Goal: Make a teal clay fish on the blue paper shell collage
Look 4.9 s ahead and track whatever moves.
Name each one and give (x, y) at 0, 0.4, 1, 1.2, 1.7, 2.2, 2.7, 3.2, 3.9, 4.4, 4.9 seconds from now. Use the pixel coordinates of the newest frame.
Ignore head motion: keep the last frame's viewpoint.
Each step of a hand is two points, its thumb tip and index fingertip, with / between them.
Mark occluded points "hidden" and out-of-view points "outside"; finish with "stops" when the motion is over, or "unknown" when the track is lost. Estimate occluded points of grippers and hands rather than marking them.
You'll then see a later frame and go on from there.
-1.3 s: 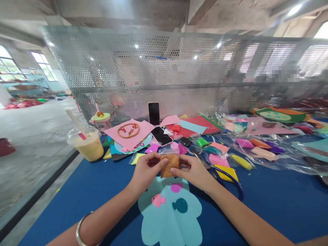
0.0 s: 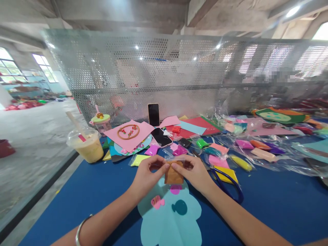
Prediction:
small plastic bag of orange clay: (174, 172) (174, 174) (170, 170) (170, 165) (175, 163) (172, 158) (172, 157) (173, 154) (170, 163) (170, 170) (172, 169)
right hand: (172, 164)/(169, 161) (172, 164)/(169, 162) (172, 165)/(171, 162) (169, 169)/(167, 163) (171, 164)/(169, 159) (169, 169)/(168, 160) (171, 167)/(168, 159) (173, 166)/(171, 161) (171, 168)/(174, 168) (172, 166)/(171, 159) (174, 162)/(174, 162)

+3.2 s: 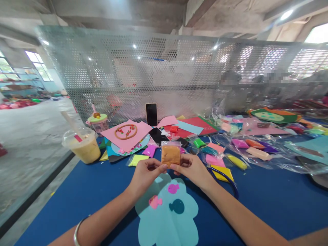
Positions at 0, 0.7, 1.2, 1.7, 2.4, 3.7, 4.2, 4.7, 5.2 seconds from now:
small plastic bag of orange clay: (171, 154) (168, 164) (167, 170) (169, 170) (169, 161) (171, 160) (170, 162) (170, 167) (170, 171)
left hand: (170, 166)/(166, 171) (169, 163)/(165, 166) (170, 166)/(164, 169) (170, 165)/(168, 166) (167, 163)/(164, 164) (170, 166)/(166, 168) (171, 167)/(168, 166) (171, 166)/(167, 169) (171, 166)/(165, 172)
right hand: (170, 167)/(168, 162) (169, 168)/(171, 168) (169, 167)/(169, 160) (172, 163)/(171, 162) (168, 172)/(165, 165) (167, 170)/(165, 163) (169, 167)/(165, 162) (169, 165)/(169, 165) (169, 164)/(170, 165)

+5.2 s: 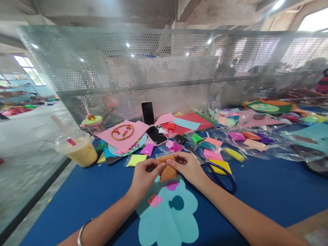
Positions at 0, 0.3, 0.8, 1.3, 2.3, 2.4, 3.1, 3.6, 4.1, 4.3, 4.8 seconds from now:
small plastic bag of orange clay: (168, 169) (168, 169) (169, 169) (169, 173) (171, 167) (171, 168) (169, 155) (166, 155) (168, 170) (166, 174) (167, 176)
left hand: (168, 164)/(162, 170) (168, 164)/(163, 169) (169, 164)/(165, 168) (166, 162)/(165, 164) (165, 163)/(163, 164) (168, 164)/(166, 164) (168, 165)/(164, 168) (167, 164)/(163, 166) (159, 156)/(162, 154) (166, 162)/(163, 163) (169, 164)/(168, 165)

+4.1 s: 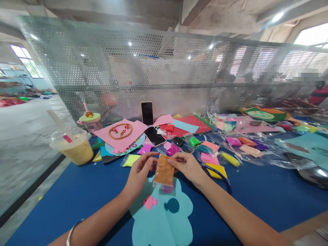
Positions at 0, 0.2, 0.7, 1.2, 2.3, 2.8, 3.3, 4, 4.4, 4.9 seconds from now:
small plastic bag of orange clay: (165, 172) (163, 177) (164, 178) (162, 178) (164, 172) (166, 173) (170, 183) (167, 172) stops
left hand: (156, 158)/(159, 155) (164, 165)/(161, 165) (167, 166)/(165, 167) (164, 164)/(163, 162) (166, 163)/(164, 168) (168, 166)/(165, 165) (171, 168)/(170, 168) (170, 171)/(164, 176) (167, 168)/(163, 167) (168, 166)/(164, 164)
right hand: (167, 161)/(167, 164) (165, 165)/(166, 168) (165, 164)/(166, 166) (166, 164)/(170, 167) (166, 165)/(167, 168) (165, 169)/(166, 169) (167, 167)/(167, 168) (166, 168)/(164, 161) (165, 176)/(162, 169) (165, 174)/(164, 174)

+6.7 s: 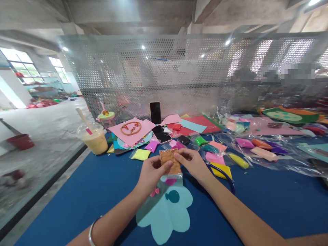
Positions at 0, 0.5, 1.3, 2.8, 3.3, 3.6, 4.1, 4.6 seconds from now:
small plastic bag of orange clay: (171, 163) (174, 169) (172, 170) (172, 167) (172, 165) (173, 165) (176, 164) (172, 156)
left hand: (176, 163)/(173, 162) (173, 161)/(171, 161) (170, 158)/(168, 161) (171, 158)/(168, 165) (170, 158)/(166, 165) (171, 159)/(170, 159) (175, 164)/(173, 165) (171, 160)/(169, 161)
right hand: (174, 154)/(174, 159) (172, 157)/(172, 160) (171, 159)/(169, 160) (171, 157)/(168, 157) (170, 158)/(168, 156) (171, 159)/(169, 159) (176, 152)/(176, 156) (173, 156)/(175, 158)

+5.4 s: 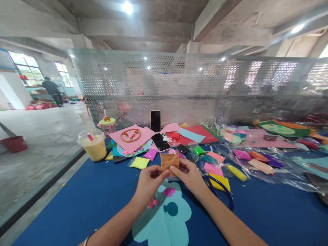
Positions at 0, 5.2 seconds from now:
small plastic bag of orange clay: (170, 164) (190, 158)
right hand: (170, 167)/(167, 164) (188, 157)/(187, 153)

